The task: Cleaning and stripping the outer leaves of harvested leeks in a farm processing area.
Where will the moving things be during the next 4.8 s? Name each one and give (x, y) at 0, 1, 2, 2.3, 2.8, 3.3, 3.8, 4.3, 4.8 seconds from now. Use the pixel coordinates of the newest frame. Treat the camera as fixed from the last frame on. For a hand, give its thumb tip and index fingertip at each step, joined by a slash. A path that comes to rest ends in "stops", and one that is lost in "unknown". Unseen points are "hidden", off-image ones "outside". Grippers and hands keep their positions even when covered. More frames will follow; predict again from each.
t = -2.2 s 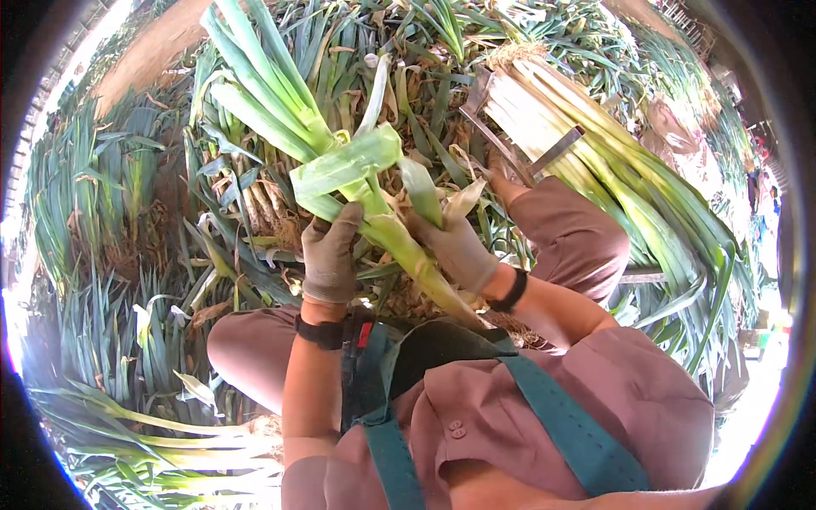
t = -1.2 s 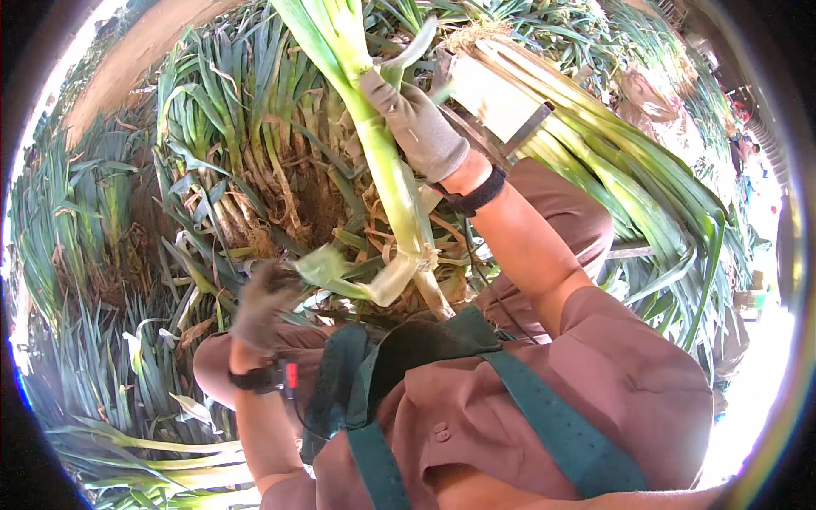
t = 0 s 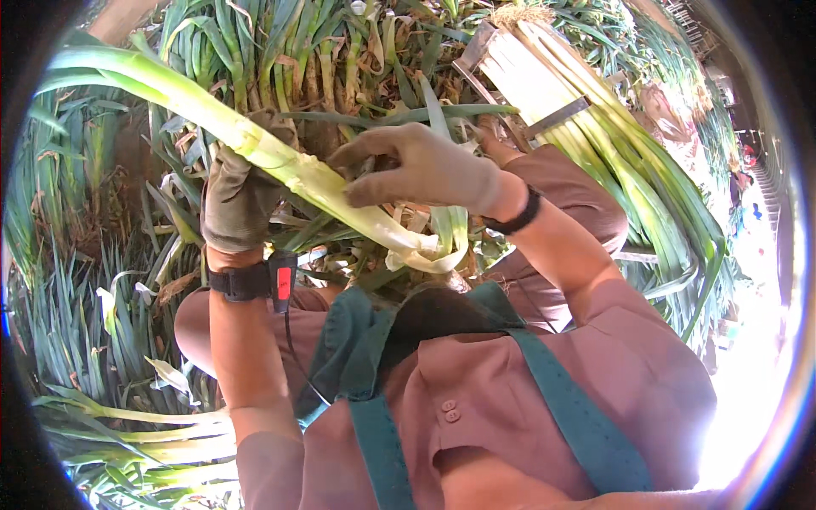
large leek with thick stalk: (274, 156) (300, 149) (258, 266) (200, 261) (199, 174) (313, 121) (654, 56) (637, 153) (632, 146)
peeled leek leaves with pale sheath: (446, 223) (443, 196) (526, 237) (583, 247) (425, 182) stops
left hand: (227, 148)/(255, 126) (250, 146)/(300, 113) (114, 245)/(138, 241) (104, 276)/(124, 271) (100, 222)/(187, 114) (393, 117)/(378, 100) (627, 57)/(641, 31) (504, 76)/(505, 66) (391, 61)/(391, 56)
right hand: (358, 184)/(358, 165) (364, 238)/(363, 199) (516, 308)/(513, 289) (637, 286)/(631, 267) (446, 242)/(431, 168) (446, 244)/(428, 189) (747, 142)/(753, 136) (659, 190)/(671, 184) (655, 182)/(665, 175)

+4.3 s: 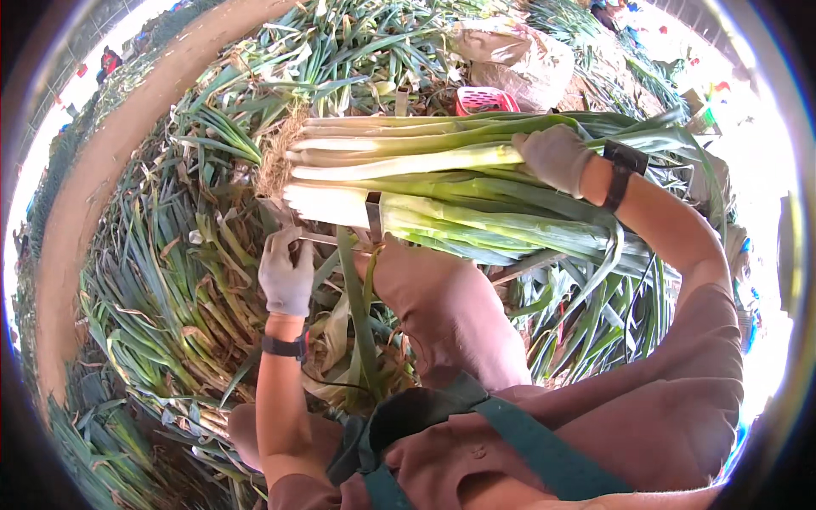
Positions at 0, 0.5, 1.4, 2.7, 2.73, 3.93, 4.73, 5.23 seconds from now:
large leek with thick stalk: (472, 157) (463, 154) (411, 153) hidden hidden hidden hidden hidden
thin leek with short torn leaves: hidden hidden hidden (235, 342) (236, 344) (238, 423) (244, 459) (236, 431)
left hand: (300, 241)/(293, 232) (232, 304)/(229, 299) (169, 367)/(167, 360) (198, 436)/(200, 430) (201, 433)/(203, 426) (179, 423)/(177, 417) (199, 461)/(208, 419) (168, 430)/(169, 415)
right hand: (524, 166)/(530, 145) (513, 163)/(518, 140) (450, 152)/(453, 123) (234, 356)/(248, 348) (237, 359)/(251, 350) (310, 368)/(308, 351) (309, 444)/(306, 437) (283, 433)/(282, 419)

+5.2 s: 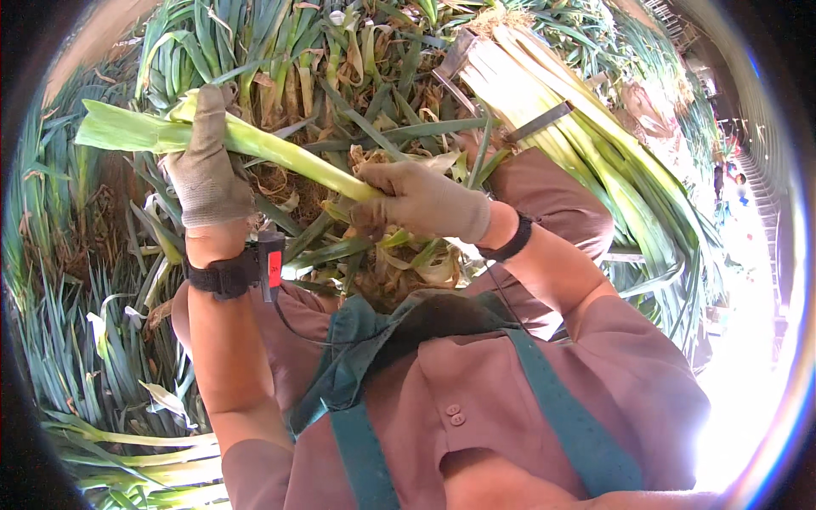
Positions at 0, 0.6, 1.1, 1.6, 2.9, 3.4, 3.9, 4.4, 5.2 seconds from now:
thin leek with short torn leaves: (300, 161) (304, 153) (278, 141) (274, 143) (202, 282) (210, 307) (230, 321) (248, 316) (267, 340)
left hand: (213, 92)/(222, 89) (270, 118)/(269, 121) (250, 110)/(258, 106) (251, 107)/(241, 99) (147, 301)/(157, 275) (182, 307)/(190, 297) (212, 329)/(201, 321) (232, 357)/(212, 354) (281, 401)/(265, 399)
right hand: (359, 204)/(353, 194) (334, 155)/(327, 147) (291, 158)/(296, 131) (305, 142)/(299, 127) (300, 229)/(287, 212) (270, 271)/(273, 254) (307, 181)/(300, 178) (347, 205)/(334, 184) (313, 275)/(311, 269)

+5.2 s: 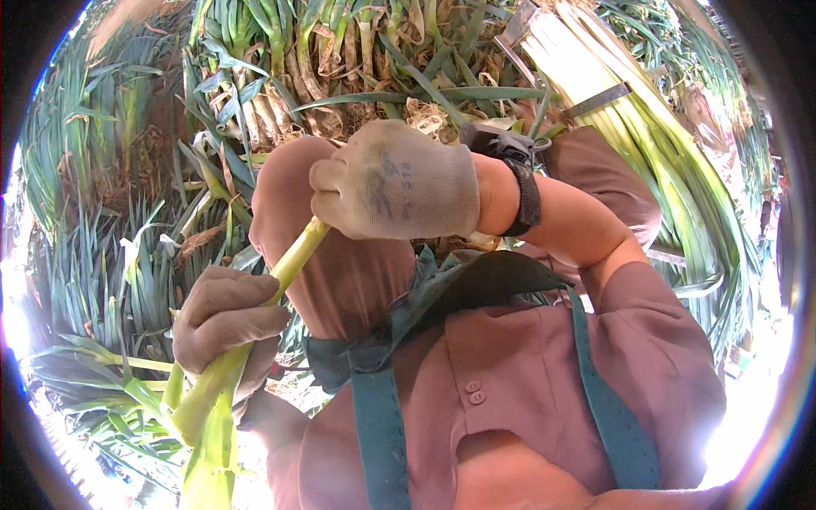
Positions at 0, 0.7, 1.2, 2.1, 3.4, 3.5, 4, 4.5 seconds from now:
thin leek with short torn leaves: (291, 261) (290, 258) (239, 235) (221, 231) outside hidden hidden hidden
large leek with broad blue-green leaves: hidden hidden hidden hidden hidden hidden (232, 38) (261, 39)
left hand: (292, 325)/(275, 319) (264, 352)/(245, 353) (158, 340)/(150, 309) (154, 288)/(162, 280) (218, 486)/(216, 482) (199, 461)/(196, 452) (116, 122)/(139, 92) (193, 108)/(204, 99)
right hand: (350, 207)/(349, 200) (495, 71)/(493, 63) (360, 163)/(346, 134) (399, 181)/(395, 168) (484, 128)/(486, 116) (471, 113)/(474, 104) (336, 139)/(338, 136) (278, 68)/(292, 71)

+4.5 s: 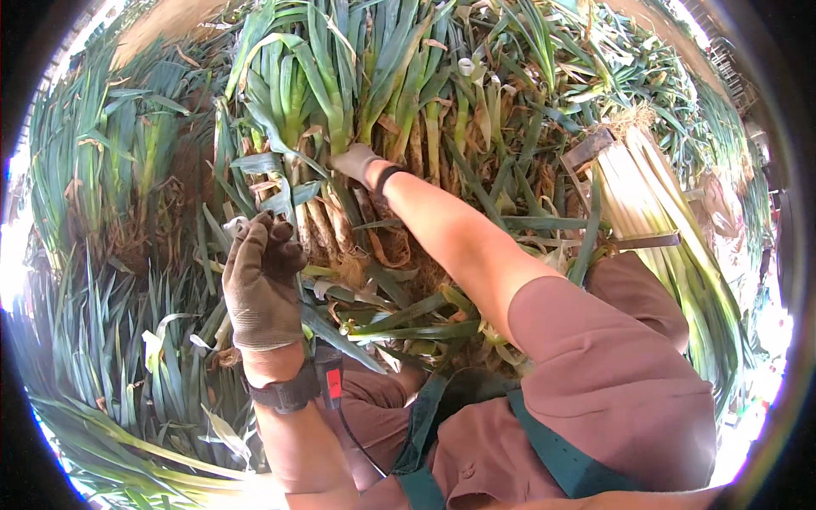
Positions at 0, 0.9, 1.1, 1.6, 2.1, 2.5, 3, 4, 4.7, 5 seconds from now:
large leek with broad blue-green leaves: (342, 147) (686, 393) (712, 444) (545, 417) (456, 388) (494, 399) (493, 459) outside outside hidden
pair of peeled green leek leaves: hidden hidden hidden (507, 318) (550, 365) (580, 355) stops
left hand: (253, 226)/(265, 213) (496, 304)/(499, 296) (488, 366)/(488, 353) (432, 271)/(416, 229) (370, 265)/(366, 247) (401, 290)/(397, 258) (393, 339)/(385, 261) (452, 315)/(448, 280) (448, 306)/(440, 269) (432, 287)/(421, 259)
right hand: (331, 157)/(343, 160) (518, 227)/(504, 209) (530, 241)/(515, 222) (451, 309)/(442, 273) (517, 344)/(513, 315) (521, 327)/(517, 295) (489, 350)/(464, 346) (488, 342)/(474, 344) (504, 377)/(483, 360) (489, 373)/(485, 369)

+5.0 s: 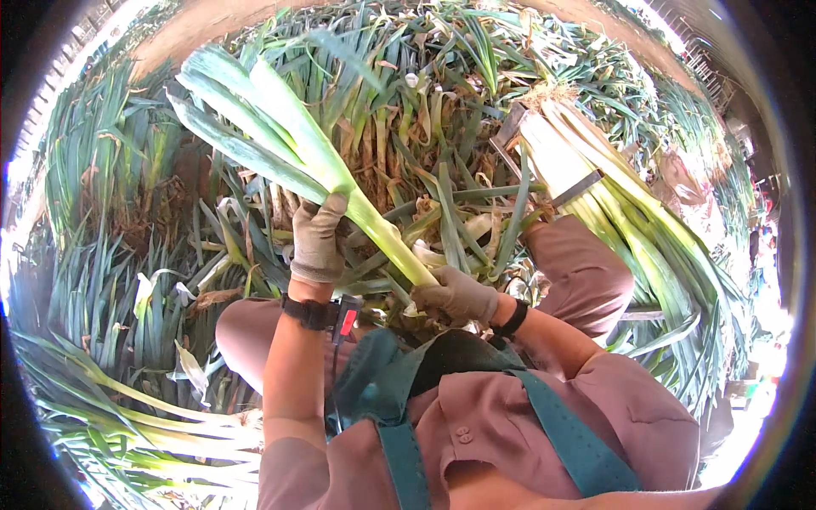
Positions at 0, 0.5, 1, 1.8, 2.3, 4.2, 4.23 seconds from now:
large leek with broad blue-green leaves: (354, 207) (359, 171) (367, 184) (345, 224) (346, 228) (348, 206) (334, 203)
long single green leek leaf: (249, 153) (223, 203) (364, 275) (364, 275) (364, 275) hidden hidden
left hand: (344, 191)/(341, 179) (353, 196)/(346, 193) (295, 206)/(314, 209) (321, 192)/(315, 186) (308, 197)/(311, 179) (264, 108)/(279, 126) (250, 103)/(264, 119)
right hand: (414, 295)/(416, 301) (411, 245)/(430, 238) (450, 272)/(418, 272) (368, 222)/(357, 223) (367, 231)/(367, 239) (415, 286)/(398, 272) (405, 280)/(390, 271)

